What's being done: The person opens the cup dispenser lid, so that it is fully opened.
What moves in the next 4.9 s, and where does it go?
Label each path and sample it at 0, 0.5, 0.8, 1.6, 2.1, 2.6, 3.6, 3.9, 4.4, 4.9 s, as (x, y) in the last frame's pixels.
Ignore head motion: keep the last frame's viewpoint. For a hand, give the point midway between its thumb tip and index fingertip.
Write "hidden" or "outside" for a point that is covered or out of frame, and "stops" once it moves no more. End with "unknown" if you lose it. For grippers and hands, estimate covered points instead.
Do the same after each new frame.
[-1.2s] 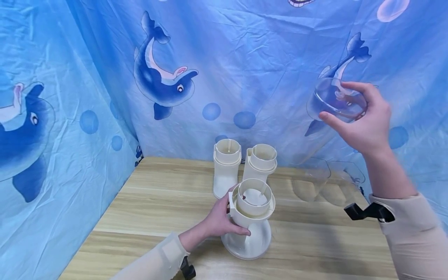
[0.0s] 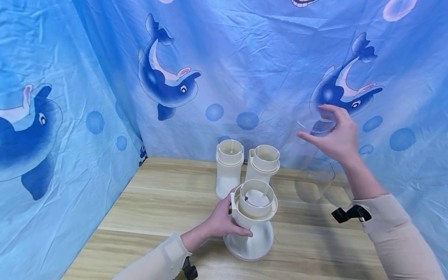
clear plastic dispenser tube cover: (307, 144) (304, 149) (303, 151) (294, 163) (291, 167) (290, 169) (290, 170) (289, 170) (290, 170) hidden
cream cup dispenser stand with round base: (253, 219) (253, 219) (253, 219) (253, 219) (253, 219) (253, 219) (248, 227) (245, 228) (230, 230) hidden
right hand: (307, 119) (304, 124) (302, 127) (292, 142) (290, 147) (288, 150) stops

